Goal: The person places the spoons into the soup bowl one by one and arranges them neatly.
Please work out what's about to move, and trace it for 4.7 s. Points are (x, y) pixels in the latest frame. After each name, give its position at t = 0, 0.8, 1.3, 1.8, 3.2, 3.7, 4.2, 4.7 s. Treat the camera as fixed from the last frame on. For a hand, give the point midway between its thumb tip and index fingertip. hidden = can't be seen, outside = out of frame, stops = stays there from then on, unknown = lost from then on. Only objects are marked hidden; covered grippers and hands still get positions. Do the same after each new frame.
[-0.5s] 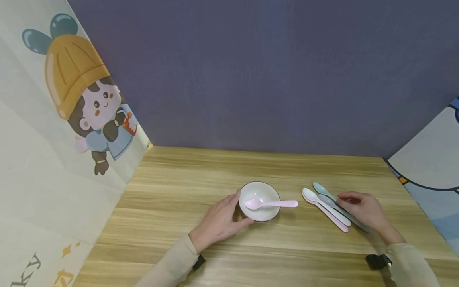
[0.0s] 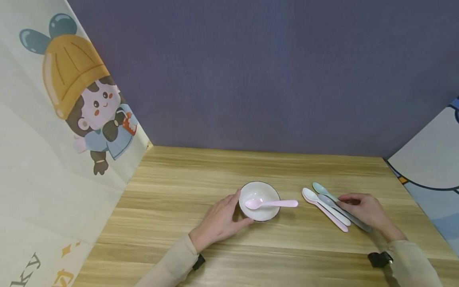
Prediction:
mint green plastic spoon: (336, 199) (336, 199) (334, 198) (333, 197) (329, 184) (326, 185) (320, 184) (316, 183)
right hand: (343, 203) (343, 203) (342, 202) (341, 202) (332, 194) (327, 195) (322, 195) (317, 195)

